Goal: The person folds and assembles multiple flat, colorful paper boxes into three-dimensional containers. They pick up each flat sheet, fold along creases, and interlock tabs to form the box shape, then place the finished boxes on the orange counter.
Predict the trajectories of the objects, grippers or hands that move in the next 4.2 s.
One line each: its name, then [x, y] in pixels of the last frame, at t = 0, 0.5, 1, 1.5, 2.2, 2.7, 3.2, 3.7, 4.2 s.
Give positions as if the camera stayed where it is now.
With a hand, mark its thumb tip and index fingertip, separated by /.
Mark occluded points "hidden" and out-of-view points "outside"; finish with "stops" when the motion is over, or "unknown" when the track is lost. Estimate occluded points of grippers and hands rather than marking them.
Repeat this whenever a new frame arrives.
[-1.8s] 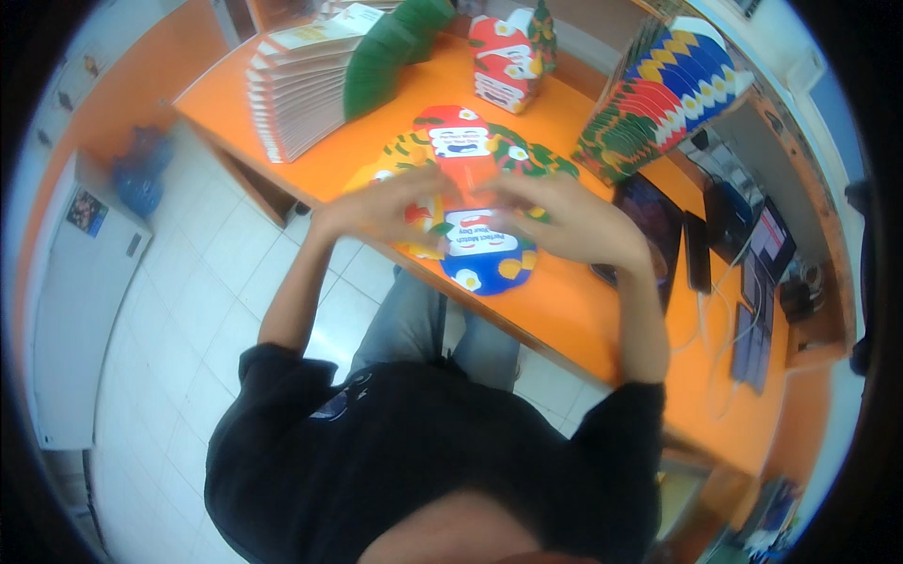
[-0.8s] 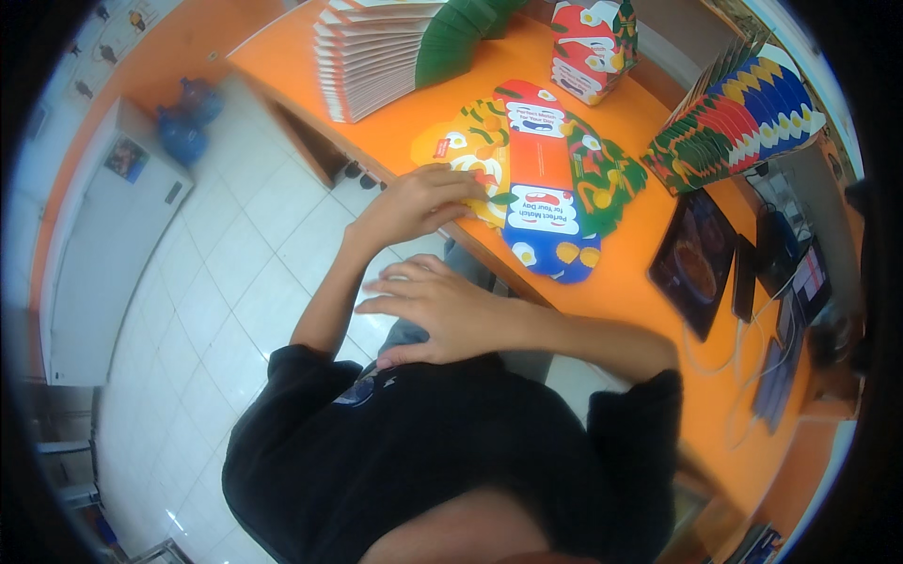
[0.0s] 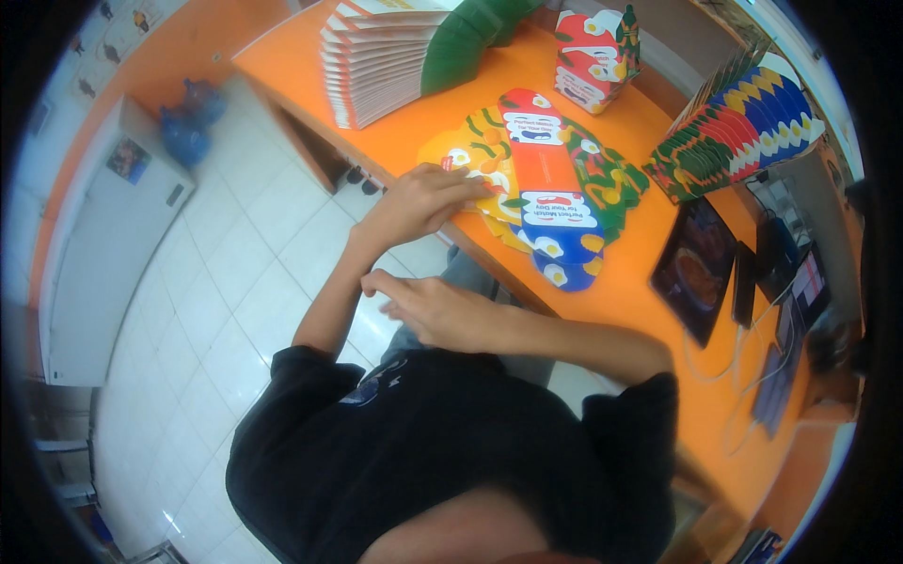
colorful printed paper food box: [543, 168] [538, 170] [538, 168] [518, 165] [502, 156] [507, 161] [522, 163] [518, 166] [526, 220]
left hand: [459, 205]/[484, 191] [451, 204]/[471, 195] [446, 205]/[460, 186] [426, 188]/[432, 172] [414, 166]/[411, 154] [422, 169]/[420, 157] [439, 176]/[435, 154] [472, 202]/[459, 141] [480, 167]/[464, 122]
right hand: [391, 315]/[378, 297] [397, 308]/[377, 285] [387, 288]/[383, 276] [400, 319]/[387, 315] [347, 294]/[338, 283] [332, 306]/[353, 289] [362, 303]/[357, 281] [480, 193]/[479, 110] [525, 180]/[518, 148]

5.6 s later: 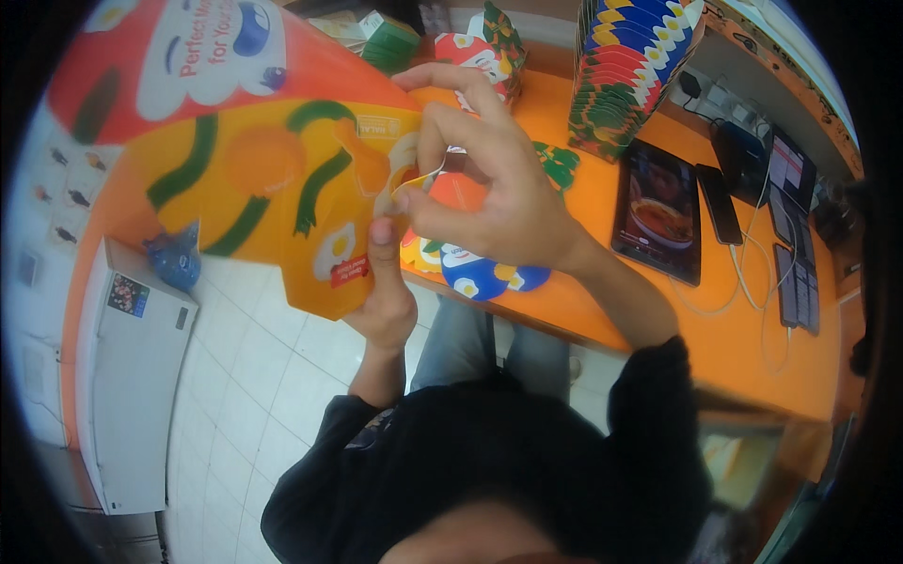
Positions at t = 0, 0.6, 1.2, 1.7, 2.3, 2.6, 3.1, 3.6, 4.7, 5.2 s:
colorful printed paper food box: [303, 155] [334, 157] [404, 200] [393, 232] [410, 266] [420, 279] [389, 227] [404, 238] [393, 252] [418, 253]
left hand: [386, 232]/[343, 200] [355, 243]/[324, 191] [394, 255]/[389, 213] [386, 268]/[376, 221] [347, 299]/[352, 239] [351, 304]/[361, 241] [346, 312]/[359, 246] [341, 328]/[360, 262] [348, 259]/[356, 219] [366, 233]/[390, 196]
right hand: [404, 198]/[434, 178] [398, 223]/[423, 91] [429, 204]/[402, 109] [426, 224]/[411, 184] [413, 260]/[361, 154] [392, 286]/[335, 156] [396, 237]/[374, 106] [416, 256]/[386, 120] [424, 197]/[407, 158] [475, 183]/[429, 207]

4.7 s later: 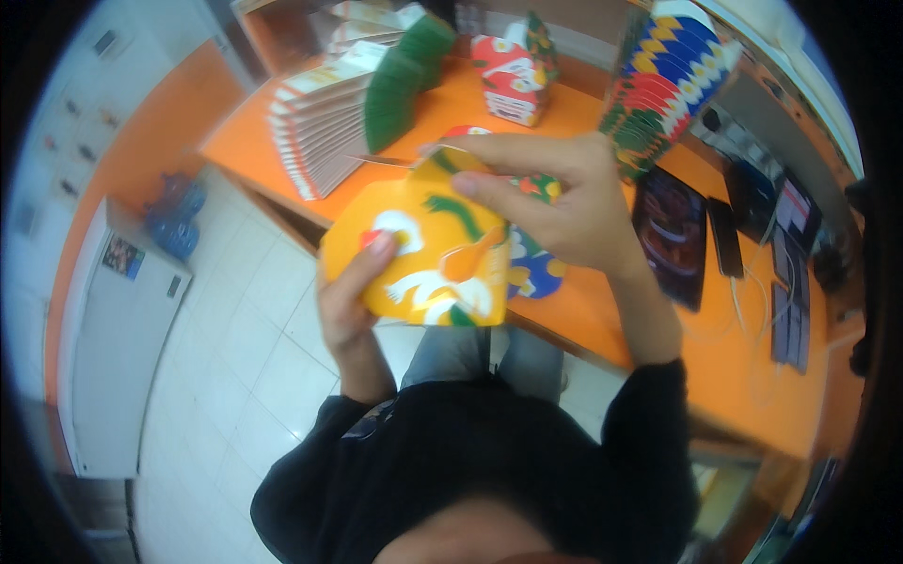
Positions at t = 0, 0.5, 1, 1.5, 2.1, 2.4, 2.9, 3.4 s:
colorful printed paper food box: [423, 243] [448, 246] [453, 248] [448, 223] [432, 213] [438, 213] [459, 221] [476, 220]
left hand: [375, 244]/[385, 205] [398, 220]/[422, 187] [392, 192]/[434, 183] [414, 209]/[423, 146] [324, 184]/[408, 138] [368, 191]/[415, 157] [436, 187]/[456, 167] [485, 218]/[492, 197]
right hand: [466, 192]/[454, 151] [514, 186]/[470, 202] [497, 191]/[464, 178] [476, 142]/[443, 86] [493, 247]/[438, 179] [479, 251]/[439, 161] [471, 262]/[443, 158] [469, 173]/[468, 106]

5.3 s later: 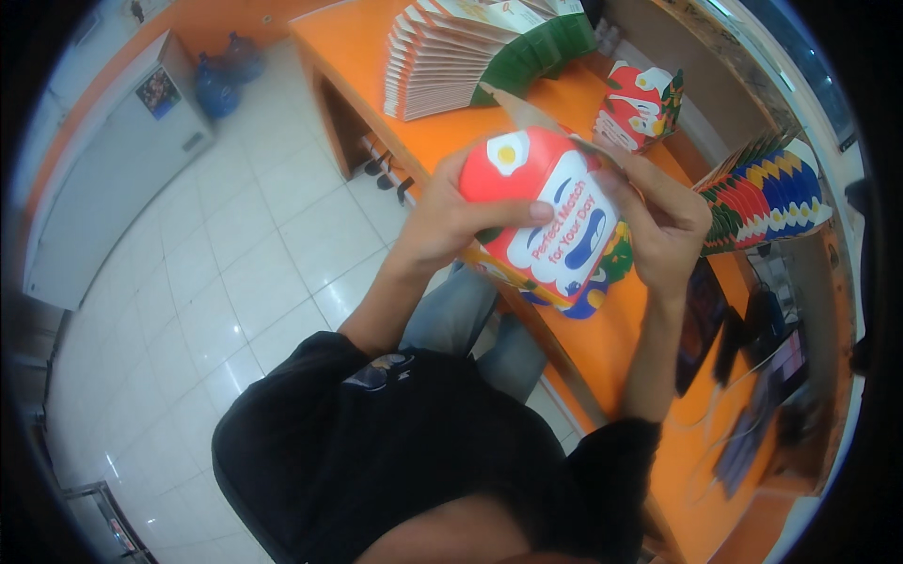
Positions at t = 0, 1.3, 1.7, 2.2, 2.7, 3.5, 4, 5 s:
colorful printed paper food box: [543, 219] [515, 142] [528, 141] [569, 199] [537, 210] [518, 247] [526, 228] [519, 219]
left hand: [540, 204]/[537, 153] [515, 206]/[521, 149] [500, 217]/[523, 170] [521, 237]/[546, 193] [513, 214]/[523, 179] [493, 161]/[522, 157] [518, 186]/[520, 162] [518, 168]/[512, 162]
right hand: [599, 183]/[596, 157] [568, 195]/[614, 149] [544, 228]/[620, 117] [601, 208]/[612, 125] [582, 193]/[573, 159] [585, 211]/[575, 194] [584, 171]/[567, 148] [560, 197]/[553, 153]

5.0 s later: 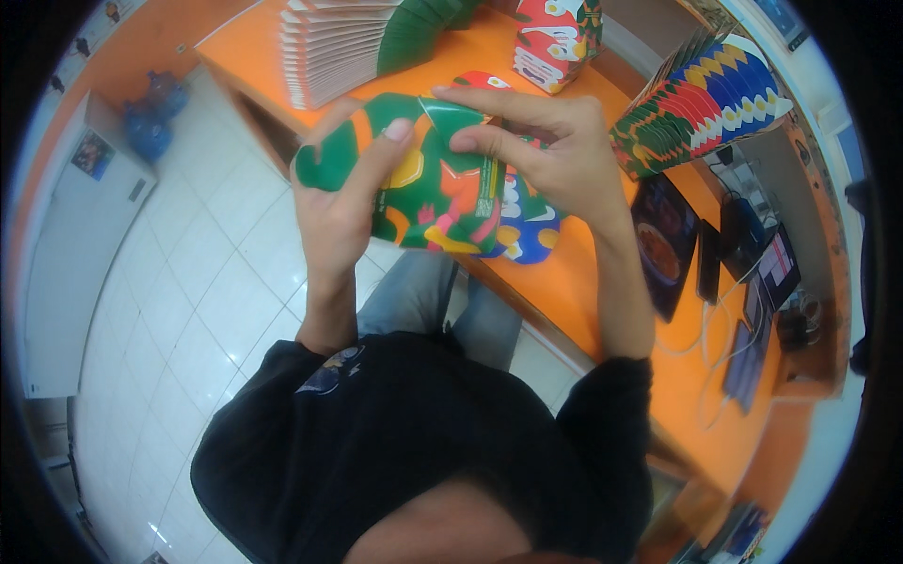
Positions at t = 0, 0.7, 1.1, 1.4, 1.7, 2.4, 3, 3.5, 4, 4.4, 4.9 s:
colorful printed paper food box: [423, 176] [403, 152] [387, 149] [387, 161] [381, 169] [480, 137] [535, 223] [555, 211] [510, 209] [477, 203] [513, 134]
left hand: [403, 123]/[401, 119] [424, 128]/[402, 102] [421, 134]/[404, 105] [417, 167]/[383, 121] [413, 172]/[378, 125] [458, 200]/[472, 183] [463, 314]/[491, 281] [442, 247]/[486, 158] [489, 267]/[498, 180] [474, 264]/[498, 201] [363, 121]/[337, 53]
right hand: [465, 142]/[447, 98] [453, 110]/[447, 68] [434, 119]/[433, 83] [458, 146]/[444, 74] [436, 175]/[415, 121] [673, 231]/[664, 232] [528, 304]/[557, 166] [528, 280]/[543, 171] [524, 278]/[548, 174] [504, 279]/[513, 139] [505, 203]/[597, 106]

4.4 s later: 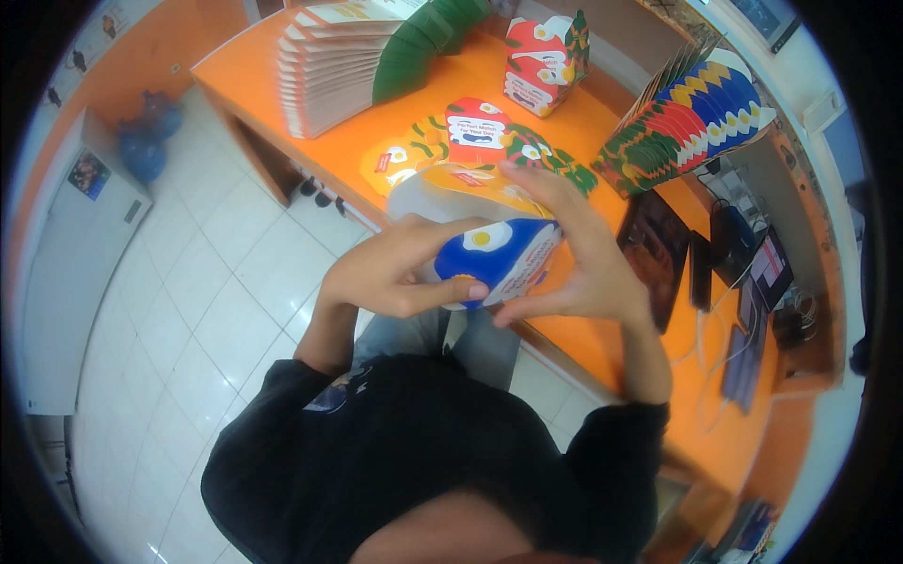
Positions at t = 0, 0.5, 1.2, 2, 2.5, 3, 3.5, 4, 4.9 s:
colorful printed paper food box: [480, 237] [511, 175] [499, 80] [509, 91] stops
colorful printed paper food box: [476, 164] [476, 164] [476, 164] [483, 179] [487, 184] [482, 187] [480, 187] [485, 187] [519, 203]
left hand: [475, 290]/[496, 229] [372, 161]/[342, 90] [483, 108]/[440, 48] [442, 189]/[432, 149] [443, 233]/[453, 223] [432, 235]/[443, 237] [446, 219]/[447, 209] [465, 234]/[465, 215] [406, 200]/[400, 174]
right hand: [504, 303]/[510, 172] [503, 231]/[587, 135] [608, 159]/[636, 130] [515, 249]/[510, 238] [513, 244]/[515, 228] [497, 296]/[474, 246] [505, 224]/[496, 218] [512, 233]/[516, 226] [467, 291]/[469, 271]

